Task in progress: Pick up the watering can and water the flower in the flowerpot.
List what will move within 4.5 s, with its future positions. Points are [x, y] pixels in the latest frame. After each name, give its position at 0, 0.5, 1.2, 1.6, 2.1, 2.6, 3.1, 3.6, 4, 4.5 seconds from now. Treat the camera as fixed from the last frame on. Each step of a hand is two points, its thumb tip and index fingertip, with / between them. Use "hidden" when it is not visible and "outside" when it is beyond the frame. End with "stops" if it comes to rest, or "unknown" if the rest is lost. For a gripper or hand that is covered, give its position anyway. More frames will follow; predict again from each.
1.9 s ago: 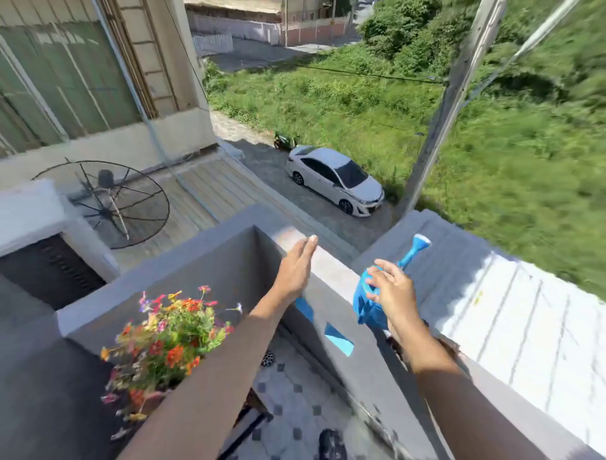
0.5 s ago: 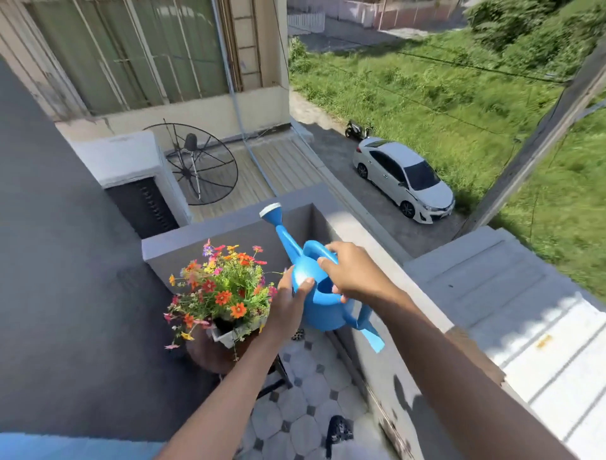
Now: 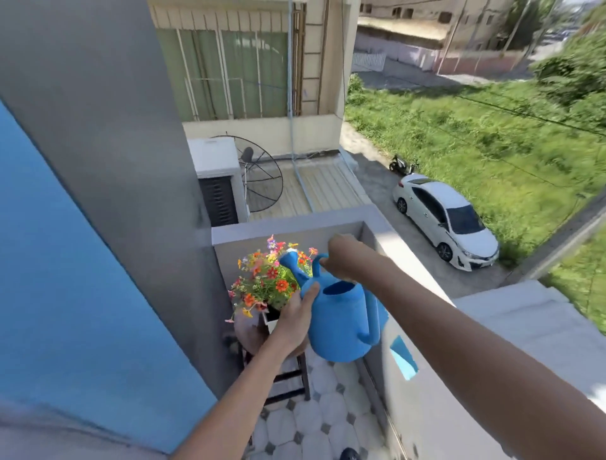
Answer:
blue watering can: [339, 316] [326, 305] [363, 303] [364, 293] [337, 282] [338, 282] [324, 315] [353, 337] [387, 336] [384, 332]
left hand: [321, 280]/[330, 287] [302, 267]/[314, 285] [338, 262]/[345, 287] [340, 252]/[348, 280] [311, 244]/[323, 272] [312, 248]/[319, 274] [292, 277]/[301, 308] [324, 292]/[330, 317] [358, 291]/[359, 311] [354, 289]/[353, 312]
right hand: [327, 258]/[335, 256] [306, 245]/[316, 240] [341, 243]/[353, 237] [339, 234]/[351, 229] [313, 227]/[322, 220] [313, 227]/[321, 219] [293, 253]/[305, 245] [327, 271]/[338, 267] [367, 268]/[376, 269] [355, 268]/[368, 262]

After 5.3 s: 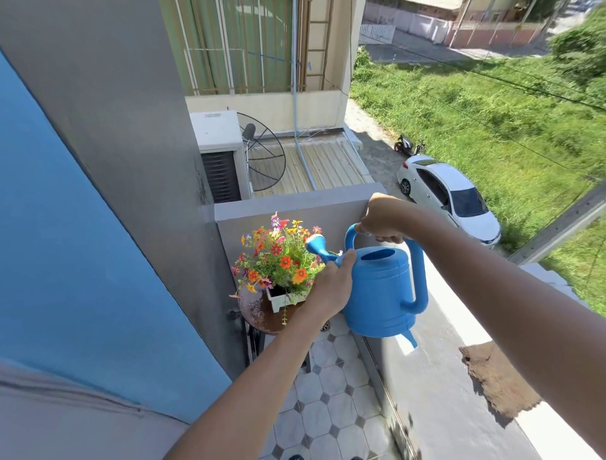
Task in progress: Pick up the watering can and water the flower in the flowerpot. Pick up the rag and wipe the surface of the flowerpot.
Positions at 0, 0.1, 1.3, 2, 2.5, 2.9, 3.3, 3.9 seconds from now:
blue watering can: [379, 290] [370, 289] [407, 269] [461, 277] stops
brown rag: [499, 380] [499, 380] [499, 380] [499, 380] [499, 380] [499, 380] [489, 377] [447, 337]
left hand: [355, 247]/[357, 274] [346, 246]/[349, 272] [406, 254]/[400, 258] [456, 263]/[459, 265] [461, 261]/[458, 259] [527, 265]/[528, 263] [503, 363]/[483, 343] [467, 318]/[461, 325]
right hand: [361, 228]/[376, 231] [350, 226]/[366, 226] [429, 245]/[425, 250] [479, 260]/[472, 261] [479, 256]/[472, 261] [531, 319]/[526, 314] [524, 384]/[524, 375] [464, 339]/[472, 324]

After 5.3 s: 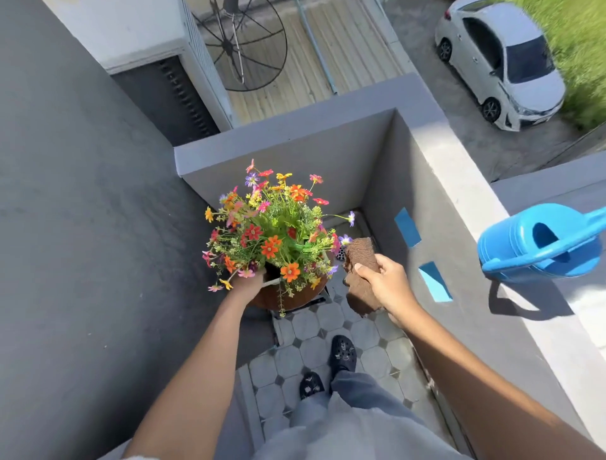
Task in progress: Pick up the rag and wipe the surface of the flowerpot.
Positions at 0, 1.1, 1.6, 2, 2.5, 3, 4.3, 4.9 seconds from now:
white flowerpot with colorful flowers: [275, 242] [269, 129] [244, 106] [244, 113] [245, 103] [252, 99] [244, 85] [246, 62]
brown rag: [361, 273] [340, 214] [340, 150] [360, 131] [393, 98] [355, 176] [431, 65] [345, 188]
left hand: [263, 268]/[247, 284] [282, 202]/[287, 215] [274, 183]/[280, 197] [274, 200]/[269, 216] [274, 199]/[277, 216] [270, 185]/[270, 200] [271, 186]/[283, 206] [259, 160]/[260, 178]
right hand: [357, 267]/[354, 262] [315, 239]/[305, 223] [312, 204]/[330, 178] unknown

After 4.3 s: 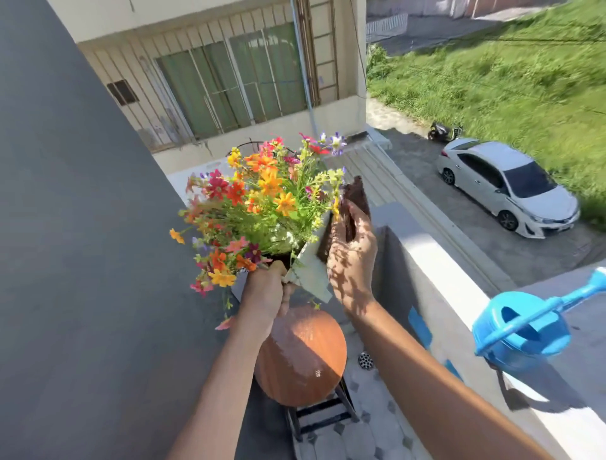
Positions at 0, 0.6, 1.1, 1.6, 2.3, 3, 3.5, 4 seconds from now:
white flowerpot with colorful flowers: [270, 218] [271, 207] [270, 210] [269, 199] [288, 207] [298, 214] [296, 212] [295, 209]
brown rag: [348, 211] [318, 268] [320, 254] [322, 240] [347, 251] [374, 262] [347, 270] [321, 278]
left hand: [281, 272]/[287, 281] [275, 256]/[274, 265] [278, 262]/[272, 265] [274, 249]/[274, 255] [267, 256]/[268, 261] [254, 260]/[272, 270] [226, 246]/[237, 264] [294, 255]/[305, 275]
right hand: [343, 221]/[343, 211] [317, 275]/[306, 267] unknown

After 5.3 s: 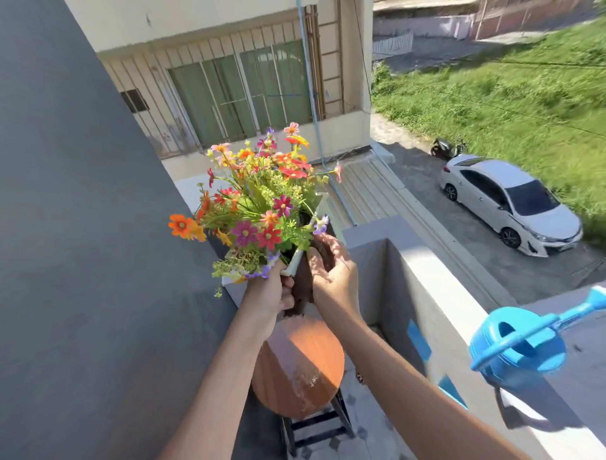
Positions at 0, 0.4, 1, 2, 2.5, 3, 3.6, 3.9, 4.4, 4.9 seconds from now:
white flowerpot with colorful flowers: [263, 216] [254, 212] [255, 208] [262, 204] [268, 198] [277, 201] [299, 215] [305, 219] [305, 221] [270, 208]
brown rag: [311, 267] [332, 250] [313, 268] [317, 234] [314, 243] [355, 234] [370, 275] [359, 288] [324, 307] [326, 250]
left hand: [282, 268]/[281, 274] [277, 270]/[277, 276] [264, 259]/[265, 266] [278, 251]/[279, 258] [281, 248]/[282, 257] [270, 260]/[269, 269] [258, 254]/[255, 259] [255, 230]/[260, 254] [294, 275]/[282, 259] [286, 259]/[292, 270]
right hand: [314, 248]/[314, 233] [338, 223]/[335, 226] [313, 284]/[307, 271] [311, 248]/[305, 236] [312, 252]/[302, 243] [348, 202]/[346, 207] [363, 229]/[361, 229] [352, 250]/[357, 252] [327, 257]/[328, 259] [323, 243]/[327, 219]

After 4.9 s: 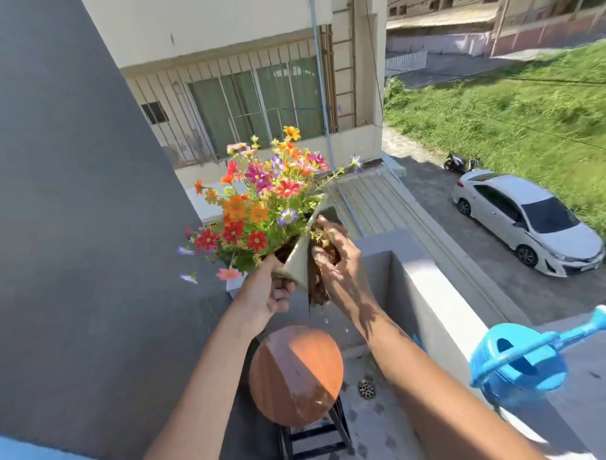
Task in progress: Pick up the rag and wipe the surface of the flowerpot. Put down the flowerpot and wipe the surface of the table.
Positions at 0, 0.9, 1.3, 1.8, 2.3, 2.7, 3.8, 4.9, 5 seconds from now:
white flowerpot with colorful flowers: [270, 216] [259, 215] [246, 230] [218, 235] [248, 244] [242, 250] [236, 259] [233, 262] [233, 263]
brown rag: [322, 258] [313, 244] [322, 264] [258, 310] [302, 279] [289, 321] [317, 327] [253, 353] [251, 371]
left hand: [284, 265]/[288, 275] [272, 274]/[274, 277] [260, 284]/[257, 296] [238, 290]/[235, 304] [265, 297]/[269, 306] [256, 286]/[263, 288] [250, 282]/[256, 281] stops
right hand: [319, 251]/[324, 229] [305, 239]/[301, 221] [324, 249]/[323, 230] [262, 313]/[248, 296] [305, 262]/[306, 250] [292, 308]/[286, 299] [327, 337]/[321, 329] [261, 366]/[250, 350] [255, 390]/[244, 373]

